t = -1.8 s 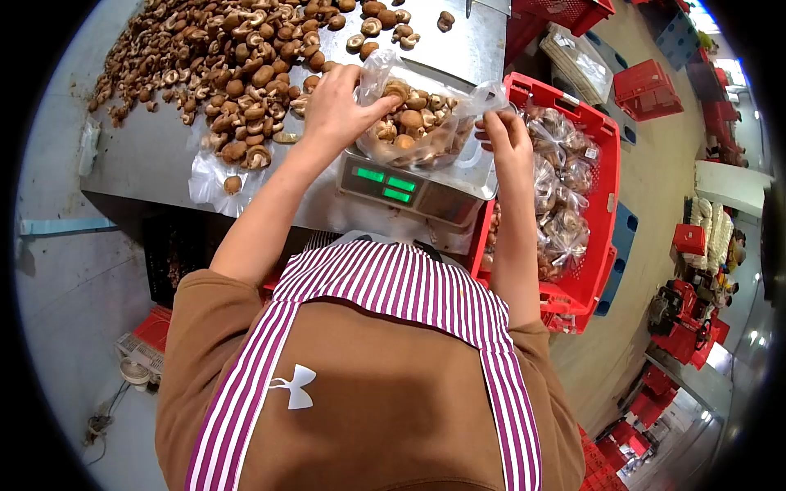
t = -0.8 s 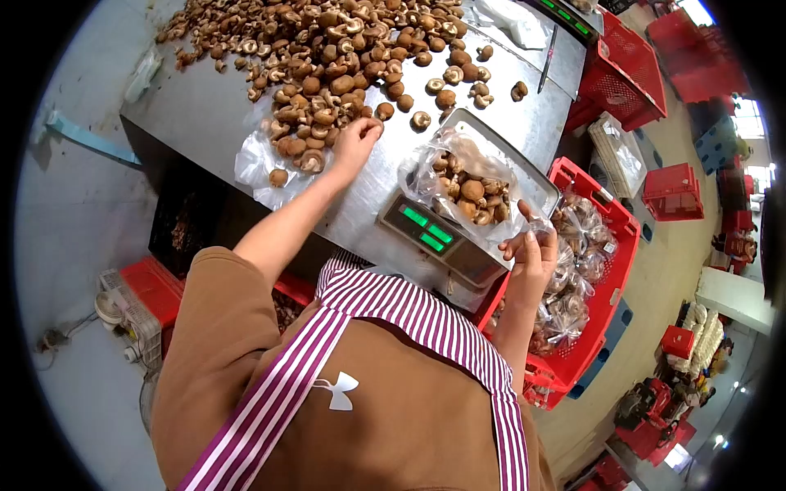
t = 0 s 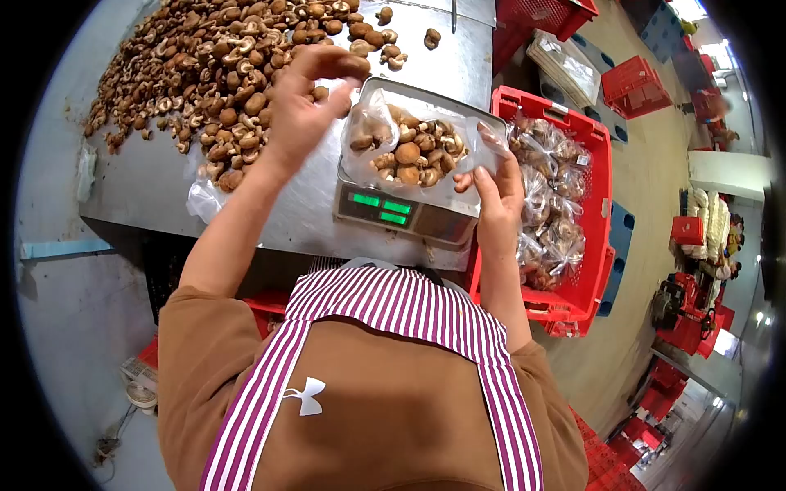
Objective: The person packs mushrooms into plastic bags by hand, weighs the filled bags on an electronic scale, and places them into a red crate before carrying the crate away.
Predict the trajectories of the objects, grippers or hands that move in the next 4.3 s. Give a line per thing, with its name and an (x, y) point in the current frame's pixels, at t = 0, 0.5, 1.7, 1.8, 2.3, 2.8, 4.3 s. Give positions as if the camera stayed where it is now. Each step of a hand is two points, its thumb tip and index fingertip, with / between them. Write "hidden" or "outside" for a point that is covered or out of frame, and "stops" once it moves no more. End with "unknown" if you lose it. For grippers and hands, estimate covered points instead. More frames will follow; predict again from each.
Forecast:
clear plastic bag of mushrooms: (411, 147) (421, 142) (376, 165) (365, 163) (367, 156) (386, 148) (579, 184)
red plastic crate of bagged mushrooms: (549, 206) (549, 206) (549, 206) (549, 206) (549, 206) (549, 206) (533, 210)
left hand: (357, 85)/(355, 60) (388, 153)/(394, 103) (392, 138)/(398, 130) (379, 136)/(382, 133) (412, 123)/(417, 129) (382, 73)/(396, 74) (357, 272)/(369, 263)
right hand: (478, 170)/(485, 138) (485, 176)/(493, 151) (440, 168)/(453, 161) (442, 172)/(453, 170) (443, 151)/(430, 142) (403, 211)/(419, 206) (552, 300)/(570, 309)

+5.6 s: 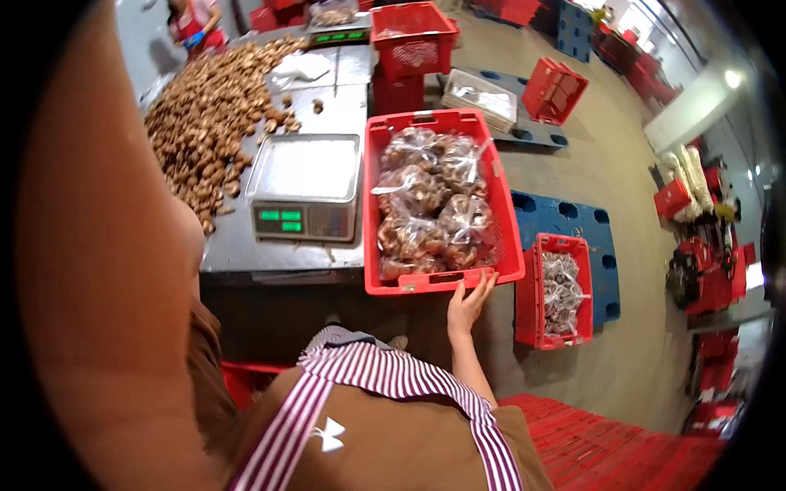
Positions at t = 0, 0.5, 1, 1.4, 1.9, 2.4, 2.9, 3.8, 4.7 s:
red plastic crate of bagged mushrooms: (440, 200) (441, 199) (441, 199) (441, 199) (447, 202) (440, 197) (395, 212) (400, 228) (504, 172)
left hand: (260, 200)/(201, 92) (380, 94)/(370, 63) (388, 83)/(374, 52) (674, 153)/(699, 118) (451, 176)/(439, 154) (501, 206)/(480, 194) (416, 250)/(402, 259) (385, 298)/(382, 303) (480, 120)/(481, 137)
right hand: (464, 286)/(487, 274) (504, 331)/(517, 325) (512, 329)/(523, 324) (557, 336)/(564, 331) (578, 297)/(578, 293) (566, 248)/(562, 246) (578, 231)/(574, 230) (413, 123)/(414, 123) (588, 166)/(586, 171)

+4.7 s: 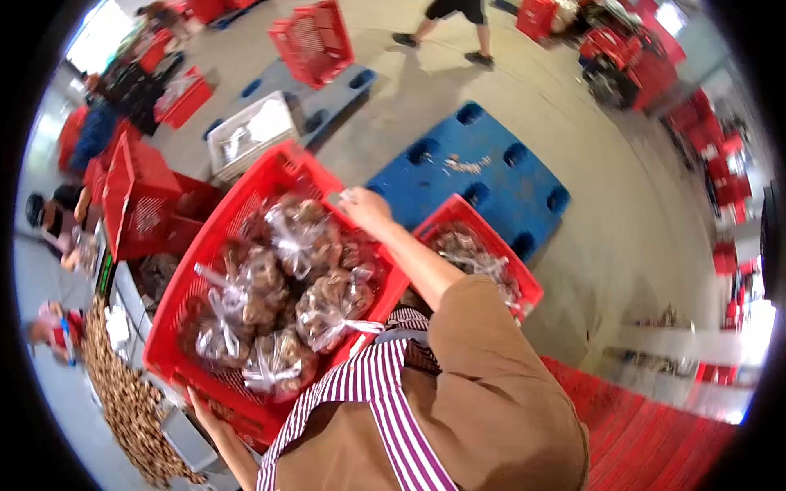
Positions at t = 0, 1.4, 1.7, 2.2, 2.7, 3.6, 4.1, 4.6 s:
red plastic crate of bagged mushrooms: (276, 295) (495, 323) (498, 300) (493, 296) (488, 295) (481, 289) (463, 284) (482, 282)
left hand: (185, 386)/(202, 395) (471, 245)/(462, 245) (459, 218)/(450, 219) (444, 213)/(436, 212) (444, 207)/(437, 207) (442, 208)/(431, 209) (424, 206)/(416, 209) (439, 209)/(428, 207)
right hand: (338, 205)/(347, 203) (553, 380)/(551, 382) (555, 362)/(554, 365) (560, 349)/(559, 352) (554, 347)/(553, 351) (553, 339)/(552, 347) (555, 324)/(552, 333) (557, 334)/(562, 337)

